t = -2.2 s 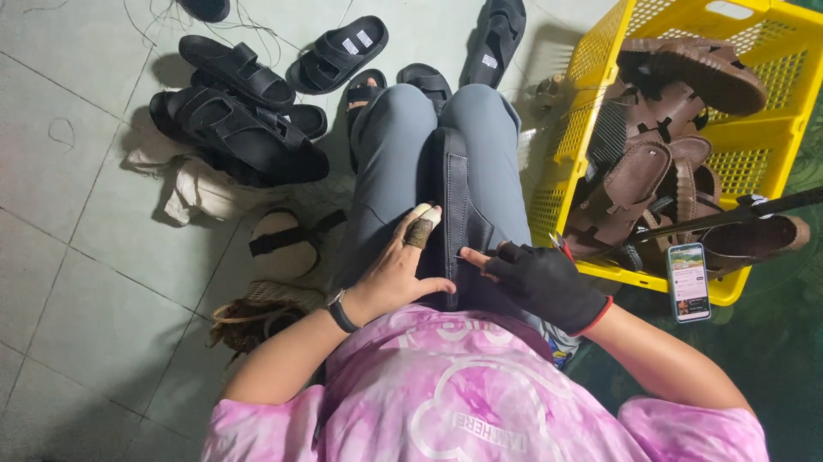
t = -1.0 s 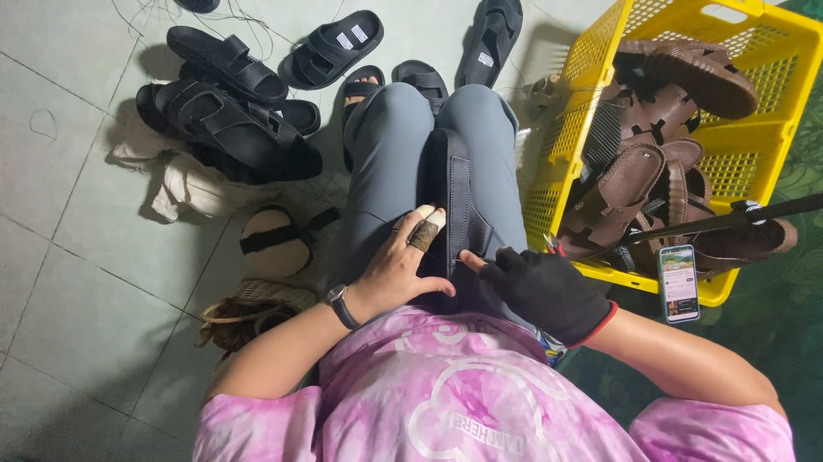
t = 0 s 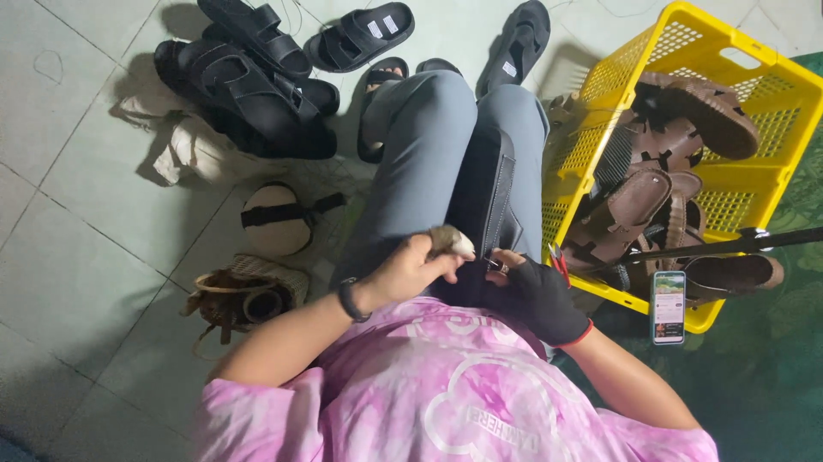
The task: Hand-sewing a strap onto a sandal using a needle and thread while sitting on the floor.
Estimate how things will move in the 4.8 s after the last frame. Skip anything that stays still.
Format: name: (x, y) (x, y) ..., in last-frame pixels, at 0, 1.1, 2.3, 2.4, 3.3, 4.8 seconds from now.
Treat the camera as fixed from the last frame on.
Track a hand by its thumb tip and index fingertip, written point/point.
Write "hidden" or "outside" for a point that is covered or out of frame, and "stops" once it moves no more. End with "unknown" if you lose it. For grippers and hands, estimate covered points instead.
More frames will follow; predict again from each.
sewing awl needle: (491, 263) (491, 263) (505, 274) (504, 273) (481, 249) (526, 250)
thin sewing thread: (473, 261) (478, 265) (463, 221) (459, 220) hidden (499, 251)
left hand: (465, 259)/(470, 257) (467, 273)/(454, 283) (468, 150)/(459, 198) (459, 127)/(471, 157) (469, 282)/(461, 198) (457, 249)/(458, 229)
right hand: (487, 286)/(494, 256) (503, 289)/(496, 272) (497, 288)/(489, 276) (491, 281)/(484, 270) (502, 266)/(482, 240) (548, 304)/(528, 251)

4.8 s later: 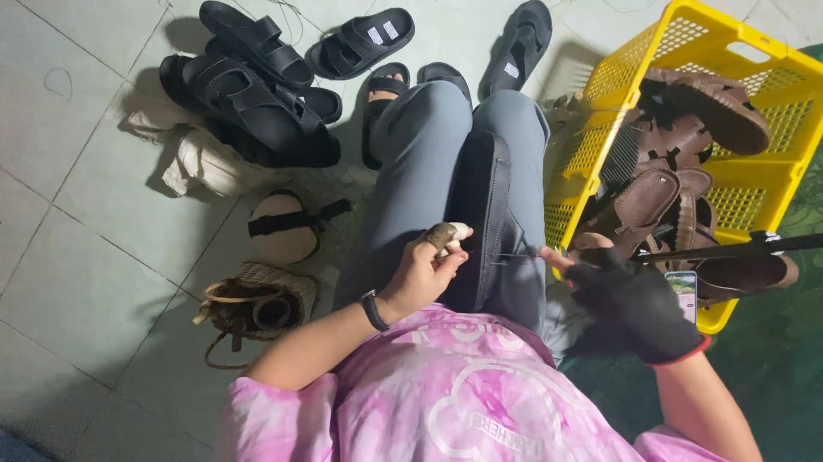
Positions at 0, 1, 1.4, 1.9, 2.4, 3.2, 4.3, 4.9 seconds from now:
sewing awl needle: (538, 255) (744, 138) (505, 231) (509, 277) (489, 249) (488, 251) (495, 254) (497, 254)
thin sewing thread: (509, 257) (458, 271) (466, 268) (464, 219) hidden hidden (485, 254) (489, 255)
left hand: (467, 255)/(467, 235) (451, 275)/(438, 280) (459, 277)/(428, 263) (459, 136)/(470, 176) (472, 259)/(470, 192) (477, 286)/(473, 205) (467, 244)/(465, 232) (493, 264)/(479, 268)
right hand: (561, 310)/(540, 256) (734, 150)/(756, 150) (512, 252)/(516, 204) (515, 290)/(493, 264) (513, 273)/(498, 241) (514, 274)/(494, 248) (540, 286)/(513, 244) (516, 275)/(518, 262)

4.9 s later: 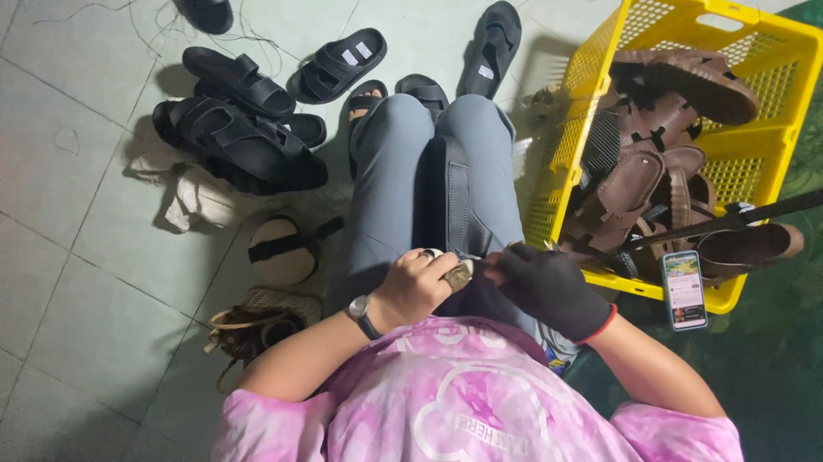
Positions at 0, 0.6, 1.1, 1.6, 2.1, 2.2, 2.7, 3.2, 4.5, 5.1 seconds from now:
sewing awl needle: (476, 258) (563, 160) (498, 289) (477, 251) (467, 245) (466, 245) (461, 260) (469, 253) (485, 248) (473, 259)
thin sewing thread: (465, 259) (460, 269) (436, 234) (422, 220) hidden hidden hidden hidden (466, 252) (457, 256)
left hand: (467, 267)/(455, 273) (450, 286)/(420, 268) (415, 207)/(435, 223) (377, 134)/(377, 146) (462, 280)/(437, 199) (462, 281)/(438, 201) (459, 290)/(442, 205) (466, 288)/(453, 201) (438, 261)/(437, 254) (451, 269)/(439, 276)
right hand: (497, 276)/(497, 263) (577, 216)/(586, 180) (499, 295)/(483, 275) (491, 281)/(485, 256) (486, 263)/(478, 250) (488, 262)/(477, 249) (485, 267)/(458, 241) (482, 273)/(473, 253) (526, 287)/(513, 265) (493, 278)/(492, 267)

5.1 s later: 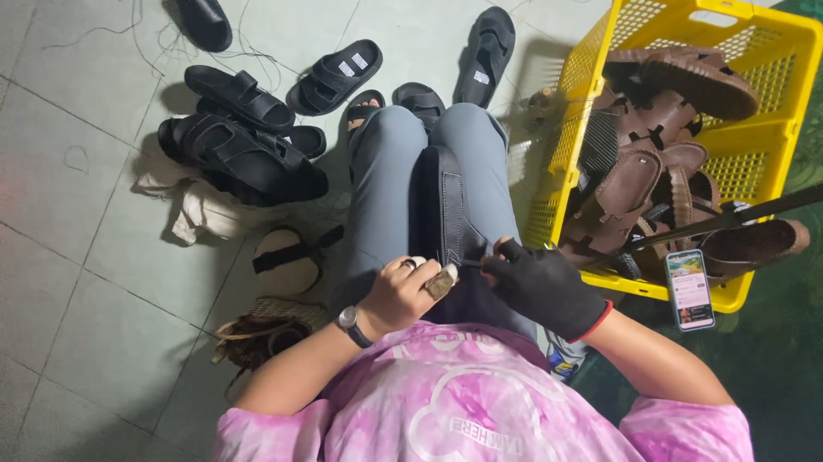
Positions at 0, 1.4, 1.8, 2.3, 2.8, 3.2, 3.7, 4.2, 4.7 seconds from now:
sewing awl needle: (472, 263) (482, 254) (459, 247) (458, 248) (456, 252) (457, 250) (490, 245) (473, 255) (552, 156)
thin sewing thread: (455, 261) (424, 229) hidden hidden hidden (439, 249) (466, 251) (456, 256) (468, 249)
left hand: (449, 274)/(438, 281) (379, 149)/(380, 160) (463, 282)/(436, 212) (458, 284)/(433, 214) (452, 279)/(432, 223) (432, 252)/(437, 242) (449, 254)/(441, 249) (455, 264)/(443, 269) (437, 270)/(404, 261)
right hand: (493, 281)/(491, 271) (485, 272)/(477, 256) (479, 267)/(465, 248) (485, 265)/(463, 248) (471, 267)/(457, 239) (467, 268)/(463, 240) (528, 272)/(512, 252) (496, 276)/(489, 262) (574, 196)/(572, 178)

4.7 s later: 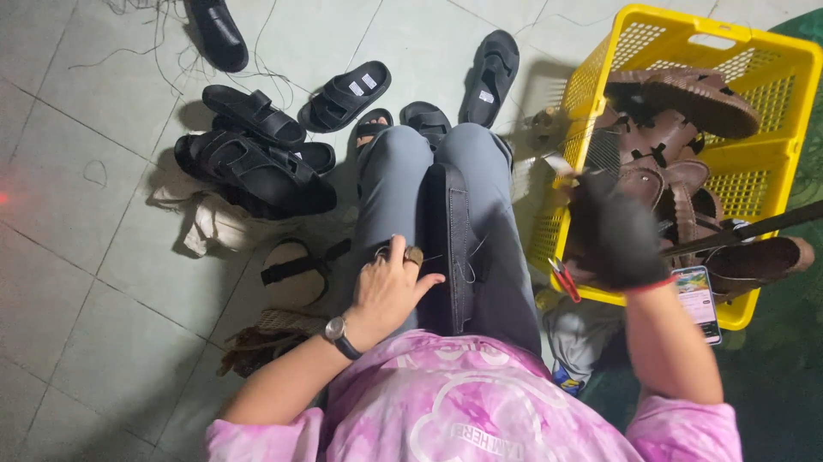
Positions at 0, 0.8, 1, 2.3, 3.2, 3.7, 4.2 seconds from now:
sewing awl needle: (557, 164) (485, 258) (480, 254) (465, 252) (462, 252) (467, 255) (484, 248)
thin sewing thread: (473, 257) (428, 223) (423, 237) hidden (442, 259) (456, 255) (467, 249)
left hand: (442, 277)/(410, 267) (397, 143)/(419, 164) (351, 166)/(339, 168) (461, 293)/(435, 207) (435, 276)/(431, 274) (434, 256)/(433, 236) (453, 265)/(441, 270)
right hand: (578, 204)/(576, 186) (482, 272)/(470, 251) (497, 270)/(483, 245) (484, 273)/(465, 240) (479, 270)/(466, 243) (513, 276)/(480, 245) (499, 267)/(493, 250)

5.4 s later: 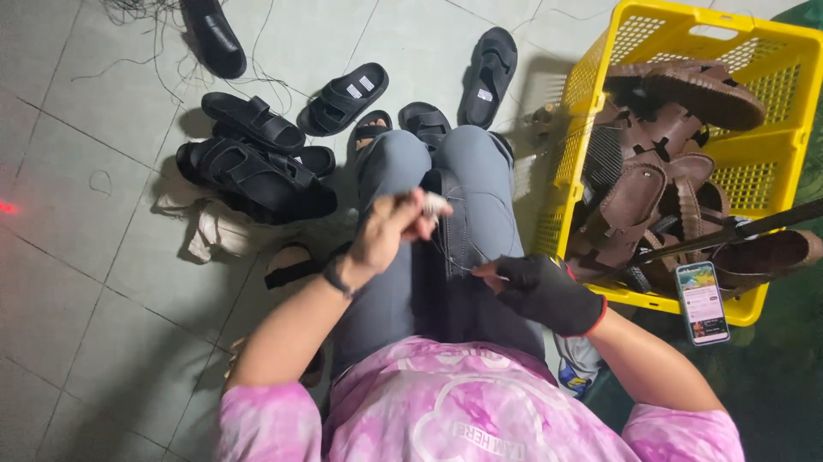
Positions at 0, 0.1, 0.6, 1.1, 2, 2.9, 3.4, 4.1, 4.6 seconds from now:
sewing awl needle: (494, 275) (481, 264) (482, 248) (458, 246) (460, 250) (456, 250) (489, 248) (469, 261) (489, 208)
thin sewing thread: (447, 250) (427, 226) hidden hidden hidden (443, 260) (467, 254) (449, 259) hidden
left hand: (412, 185)/(441, 203) (403, 148)/(435, 172) (458, 264)/(438, 195) (460, 279)/(430, 203) (462, 284)/(433, 206) (427, 267)/(437, 261) (433, 259)/(428, 240) (448, 278)/(439, 279) (444, 282)/(420, 274)
right hand: (487, 282)/(474, 272) (476, 272)/(469, 269) (505, 263)/(496, 235) (476, 266)/(467, 248) (477, 273)/(463, 241) (474, 270)/(457, 238) (523, 283)/(499, 254) (500, 274)/(495, 263) (516, 242)/(500, 209)

